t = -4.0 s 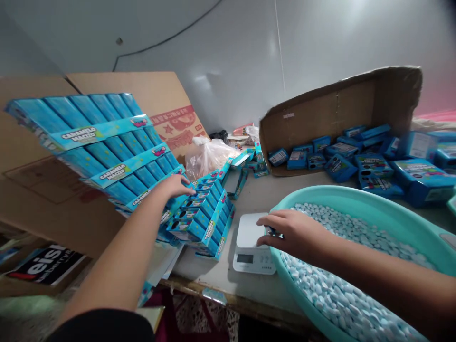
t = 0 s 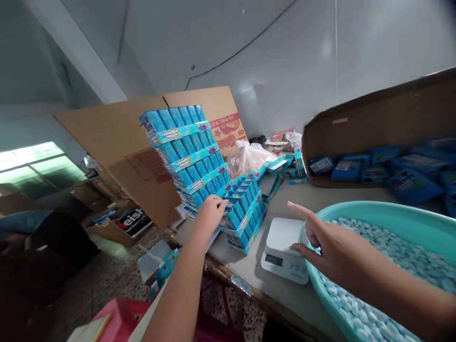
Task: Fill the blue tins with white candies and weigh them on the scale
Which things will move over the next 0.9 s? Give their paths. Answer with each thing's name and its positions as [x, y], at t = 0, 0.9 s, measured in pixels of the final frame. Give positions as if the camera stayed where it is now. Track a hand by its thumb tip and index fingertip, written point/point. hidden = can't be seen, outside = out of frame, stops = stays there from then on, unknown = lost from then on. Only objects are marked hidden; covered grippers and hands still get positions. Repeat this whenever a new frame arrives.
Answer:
left hand: [226, 198]/[227, 208] [304, 261]/[300, 250]
right hand: [298, 239]/[288, 204] [298, 215]/[292, 218]

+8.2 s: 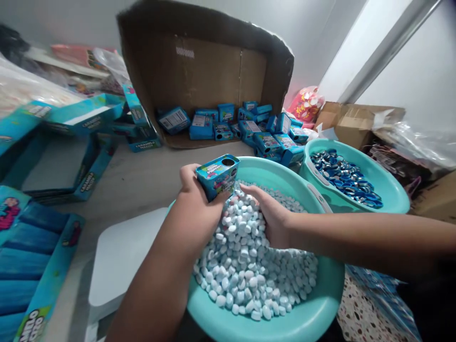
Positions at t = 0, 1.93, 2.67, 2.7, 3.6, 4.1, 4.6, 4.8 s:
blue candy tin: [218, 177] [235, 189] [241, 197] [241, 198] [242, 200] [233, 211] [153, 180] [67, 227]
handful of white candies: [242, 214] [245, 239] [270, 174] [269, 175] hidden hidden hidden hidden
left hand: [224, 191]/[204, 173] [232, 205]/[226, 185] unknown
right hand: [238, 188]/[226, 206] [232, 213]/[225, 231] [281, 143]/[272, 154] [279, 145]/[271, 156] unknown

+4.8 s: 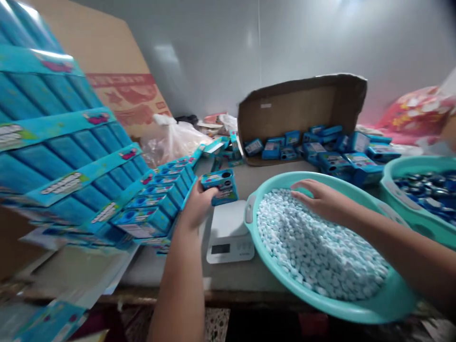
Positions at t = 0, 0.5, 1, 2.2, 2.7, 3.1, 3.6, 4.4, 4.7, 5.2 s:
blue candy tin: [219, 187] [227, 203] [227, 203] [283, 182] [282, 183] [285, 188] [292, 196] [292, 196] [291, 195] [290, 192]
handful of white candies: hidden hidden hidden hidden [297, 218] [323, 193] [322, 176] [316, 178] [312, 178] hidden
left hand: [222, 189]/[218, 178] [202, 183]/[209, 174] [199, 180]/[209, 178] [295, 188]/[282, 175] [292, 190]/[279, 178] [294, 197]/[283, 183] [302, 207]/[297, 194] [302, 206]/[297, 193] [302, 207]/[298, 193] [301, 202]/[292, 188]
right hand: [289, 191]/[289, 192] [264, 224]/[258, 207] [277, 218]/[277, 220] [283, 201]/[280, 221] [293, 193]/[279, 203] [320, 169]/[315, 173] [324, 154]/[320, 160] [321, 156]/[314, 164] [320, 155]/[310, 167] [304, 171]/[294, 175]

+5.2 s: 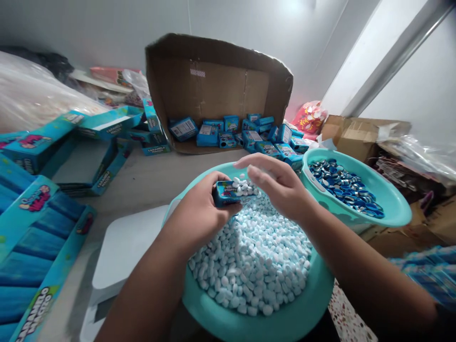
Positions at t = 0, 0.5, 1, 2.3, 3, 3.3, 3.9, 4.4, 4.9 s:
blue candy tin: [230, 193] [230, 194] [230, 194] [229, 184] [116, 229] [102, 234] [102, 234] [117, 197] [147, 192]
left hand: [243, 204]/[233, 186] [241, 206]/[232, 189] [240, 205]/[231, 188] [241, 195]/[226, 176] [133, 217]/[117, 193] [27, 185]/[58, 186] outside/[50, 192] [135, 211]/[118, 180] [158, 222]/[186, 221]
right hand: [248, 168]/[234, 172] [244, 192]/[241, 197] [250, 195]/[244, 200] [247, 171]/[247, 179] [225, 235]/[223, 212] [231, 222]/[231, 215] [226, 206]/[225, 206] [190, 174]/[190, 186] [199, 166]/[189, 185]

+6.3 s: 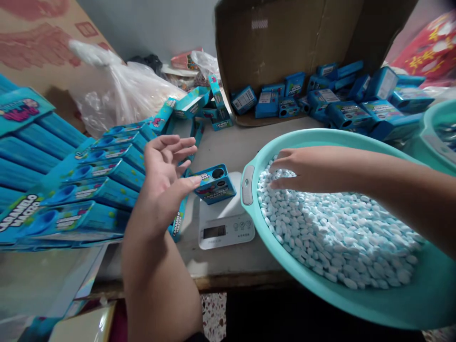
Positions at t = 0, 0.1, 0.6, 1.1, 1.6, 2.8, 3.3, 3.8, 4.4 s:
blue candy tin: [213, 184] [213, 184] [213, 184] [212, 155] [242, 165] [216, 187] stops
left hand: [201, 178]/[178, 142] [197, 172]/[174, 143] [180, 158]/[173, 148] [217, 169]/[214, 145] [236, 178]/[254, 165] [197, 154]/[195, 154] [194, 154]/[194, 154] [192, 151]/[195, 155] [172, 149]/[161, 134]
right hand: [270, 184]/[273, 179] [273, 191]/[271, 180] [289, 192]/[287, 191] [286, 187]/[284, 186] [285, 187]/[284, 189] [299, 195]/[294, 193] [299, 192]/[294, 194] [295, 199]/[290, 201] [243, 161]/[243, 164]

